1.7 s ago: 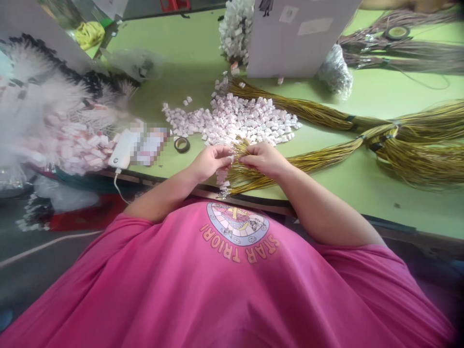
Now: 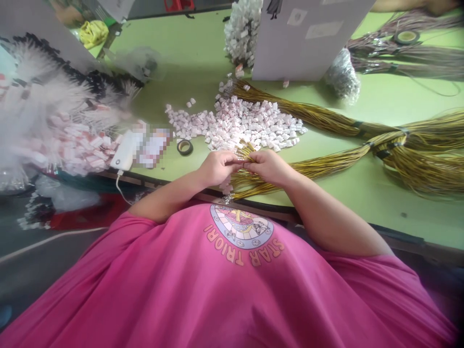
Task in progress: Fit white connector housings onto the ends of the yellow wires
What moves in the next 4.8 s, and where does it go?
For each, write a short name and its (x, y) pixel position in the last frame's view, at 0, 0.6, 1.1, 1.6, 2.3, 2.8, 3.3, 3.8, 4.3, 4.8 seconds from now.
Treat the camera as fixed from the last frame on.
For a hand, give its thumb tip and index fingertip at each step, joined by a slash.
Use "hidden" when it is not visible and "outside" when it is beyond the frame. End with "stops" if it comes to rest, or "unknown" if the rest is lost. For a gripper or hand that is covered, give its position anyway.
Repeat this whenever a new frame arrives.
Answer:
white connector housing: hidden hidden hidden hidden hidden hidden hidden (232, 154) (238, 157) (240, 160)
left hand: (241, 167)/(240, 168) (206, 138)/(210, 137) (237, 160)/(234, 156) (237, 163)/(236, 157) (241, 158)/(241, 154) (242, 165)/(243, 163) (204, 142)/(209, 141) (232, 153)/(235, 151) (237, 156)/(236, 152) (240, 161)/(241, 160)
right hand: (243, 166)/(250, 172) (246, 163)/(248, 169) (247, 163)/(254, 166) (245, 163)/(255, 168) (247, 157)/(251, 163) (243, 162)/(251, 167) (247, 161)/(249, 164) (247, 159)/(253, 164) (246, 159)/(256, 167) (243, 160)/(248, 169)

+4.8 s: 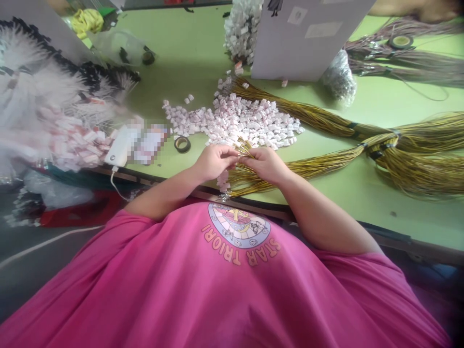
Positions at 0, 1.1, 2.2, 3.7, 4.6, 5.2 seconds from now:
left hand: (238, 159)/(239, 158) (240, 161)/(239, 156) (239, 164)/(238, 163) (241, 162)/(241, 157) (200, 133)/(194, 131) (235, 156)/(235, 150)
right hand: (241, 158)/(246, 167) (244, 158)/(249, 164) (244, 161)/(247, 168) (242, 163)/(247, 168) (246, 158)/(242, 158) (248, 159)/(247, 161)

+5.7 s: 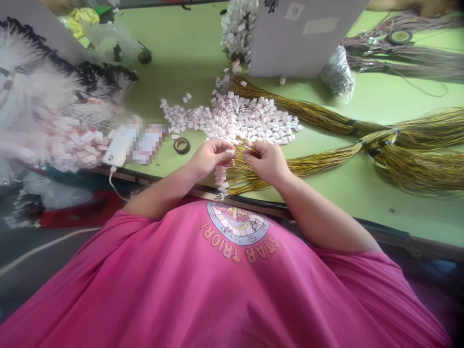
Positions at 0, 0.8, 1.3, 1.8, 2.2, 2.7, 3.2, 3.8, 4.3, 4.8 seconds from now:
white connector housing: hidden hidden (198, 128) (234, 154) (237, 159) hidden hidden hidden hidden hidden
left hand: (237, 155)/(233, 151) (207, 137)/(209, 133) (200, 131)/(201, 127) (236, 158)/(233, 151) (239, 163)/(236, 157) (185, 92)/(170, 79) (201, 112)/(202, 106) (200, 140)/(202, 142) (203, 137)/(206, 138) (232, 158)/(229, 151)
right hand: (245, 156)/(251, 160) (243, 155)/(240, 157) (244, 162)/(242, 160) (246, 158)/(248, 161) (243, 161)/(243, 165) (243, 152)/(239, 159) (241, 158)/(240, 161) stops

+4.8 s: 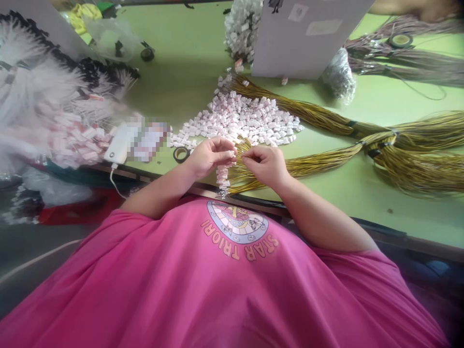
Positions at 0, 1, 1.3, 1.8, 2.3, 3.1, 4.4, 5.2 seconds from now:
left hand: (234, 156)/(231, 150) (239, 162)/(230, 158) (239, 163)/(230, 159) (212, 148)/(212, 145) (197, 144)/(199, 142) (234, 157)/(233, 152) (234, 165)/(233, 161) (200, 157)/(200, 160)
right hand: (245, 159)/(242, 162) (242, 162)/(241, 169) (241, 163)/(241, 169) (245, 155)/(240, 156) (244, 158)/(241, 160) (246, 159)/(245, 167) (243, 166)/(241, 169) (244, 195)/(241, 196)

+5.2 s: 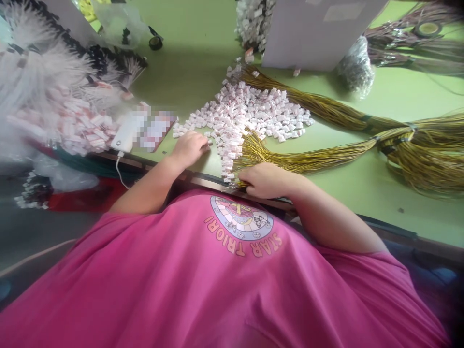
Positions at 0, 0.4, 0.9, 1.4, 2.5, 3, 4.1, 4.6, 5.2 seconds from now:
left hand: (206, 148)/(206, 151) (229, 159)/(226, 153) (239, 158)/(234, 154) (239, 157)/(238, 154) (204, 140)/(209, 139) (238, 157)/(237, 153) (244, 164)/(242, 161) (246, 159)/(240, 157) (243, 162)/(242, 161)
right hand: (249, 187)/(246, 188) (244, 167)/(247, 174) (249, 157)/(254, 162) (248, 157)/(252, 161) (245, 158)/(252, 163) (246, 157)/(250, 162) (242, 159)/(246, 165) (243, 159)/(243, 163) (243, 160)/(247, 165)

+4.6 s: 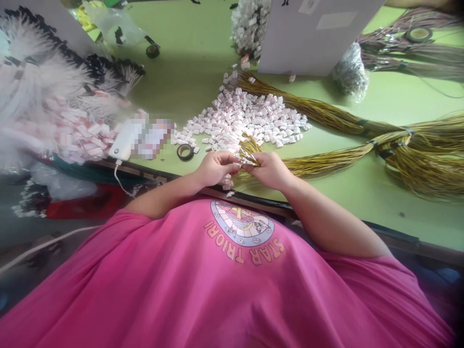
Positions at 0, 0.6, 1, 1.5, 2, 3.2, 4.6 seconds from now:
white connector housing: hidden hidden hidden (217, 143) (235, 159) hidden hidden
left hand: (244, 167)/(238, 165) (241, 169)/(240, 169) (222, 155)/(224, 151) (220, 148)/(219, 145) (239, 162)/(238, 157) (220, 156)/(221, 152) (237, 164)/(233, 156)
right hand: (241, 166)/(241, 170) (242, 167)/(246, 172) (243, 164)/(250, 171) (246, 163)/(249, 167) (241, 165)/(245, 170) (247, 164)/(251, 170) (245, 161)/(250, 167)

